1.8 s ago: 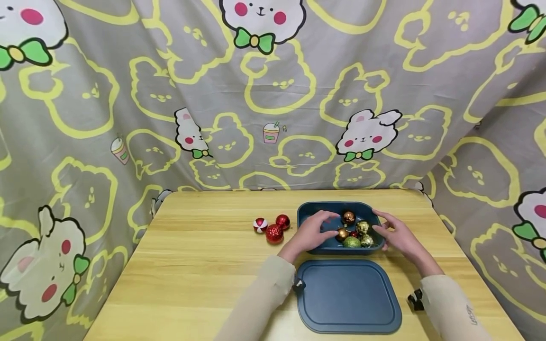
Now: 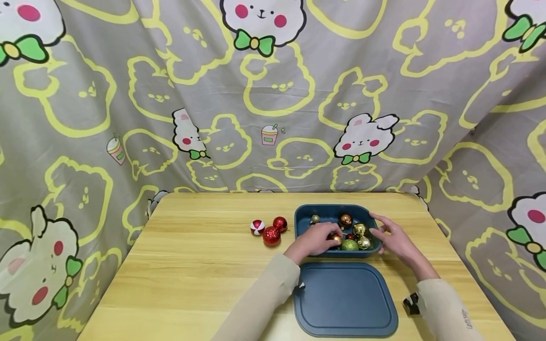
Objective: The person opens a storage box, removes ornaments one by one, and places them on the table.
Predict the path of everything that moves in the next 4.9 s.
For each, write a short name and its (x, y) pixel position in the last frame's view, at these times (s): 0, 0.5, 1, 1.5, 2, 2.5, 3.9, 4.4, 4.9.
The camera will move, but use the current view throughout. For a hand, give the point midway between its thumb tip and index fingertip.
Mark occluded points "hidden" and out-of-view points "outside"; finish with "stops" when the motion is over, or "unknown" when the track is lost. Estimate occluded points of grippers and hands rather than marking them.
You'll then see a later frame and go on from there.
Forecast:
copper-gold ball ornament: (337, 241) (338, 235) (337, 230) (331, 224) (317, 218) (300, 212) (253, 212) (244, 219) (243, 223)
left hand: (343, 242) (344, 237) (343, 231) (337, 225) (321, 218) (303, 211) (254, 212) (245, 218) (243, 223)

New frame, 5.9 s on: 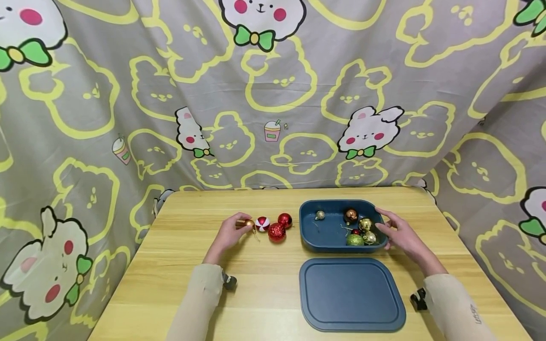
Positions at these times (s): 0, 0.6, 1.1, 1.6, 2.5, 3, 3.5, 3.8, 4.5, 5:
small pale gold ball ornament: (320, 215) (320, 215) (320, 215) (320, 215) (320, 215) (320, 215) (320, 215) (322, 216) (326, 223) (326, 226)
left hand: (251, 224) (252, 225) (250, 223) (258, 213) (301, 215) (323, 215) (329, 213) (330, 217) (330, 225) (331, 228)

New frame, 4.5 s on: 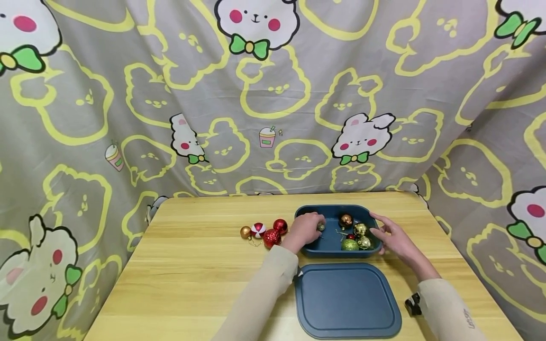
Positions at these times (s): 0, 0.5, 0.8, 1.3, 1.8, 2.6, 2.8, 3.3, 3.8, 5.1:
small pale gold ball ornament: (321, 227) (321, 231) (324, 229) (324, 225) (324, 225) (321, 223) (319, 224) (310, 222) (299, 220) (257, 220)
left hand: (325, 230) (326, 232) (329, 232) (330, 228) (328, 228) (326, 226) (325, 226) (315, 224) (303, 222) (259, 221)

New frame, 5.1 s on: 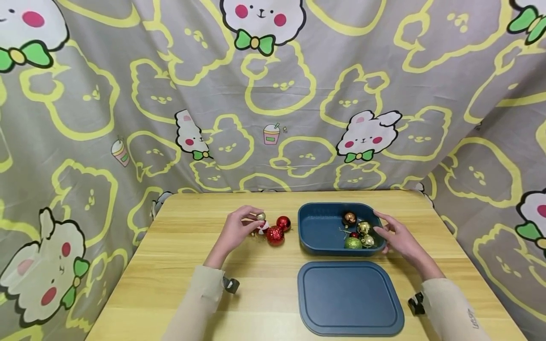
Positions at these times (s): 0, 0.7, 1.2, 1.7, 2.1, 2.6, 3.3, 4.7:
small pale gold ball ornament: (261, 217) (240, 220) (235, 223) (236, 225) (237, 225) (238, 227) stops
left hand: (263, 218) (242, 222) (237, 225) (238, 227) (238, 227) (241, 228) (240, 229) (309, 221)

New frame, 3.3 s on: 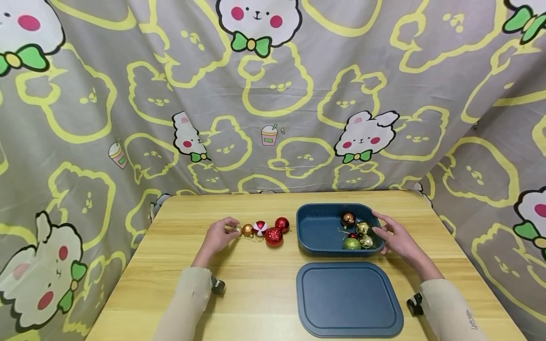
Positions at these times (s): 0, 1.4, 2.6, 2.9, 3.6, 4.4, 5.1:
left hand: (238, 230) (307, 222) (356, 244) (357, 245) (357, 245) (358, 244) (356, 239)

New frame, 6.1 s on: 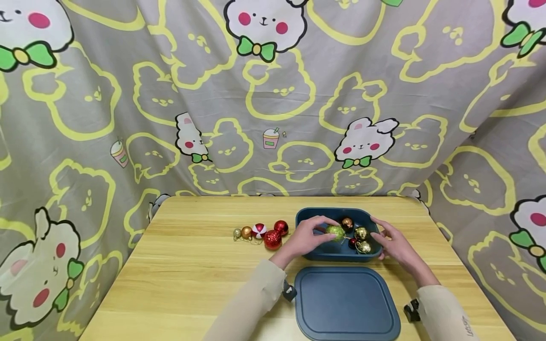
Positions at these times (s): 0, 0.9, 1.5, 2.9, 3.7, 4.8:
green glitter ball ornament: (335, 233) (301, 232) (287, 243) (282, 257) (280, 256) (288, 250)
left hand: (339, 233) (303, 232) (291, 242) (286, 259) (284, 256) (281, 250)

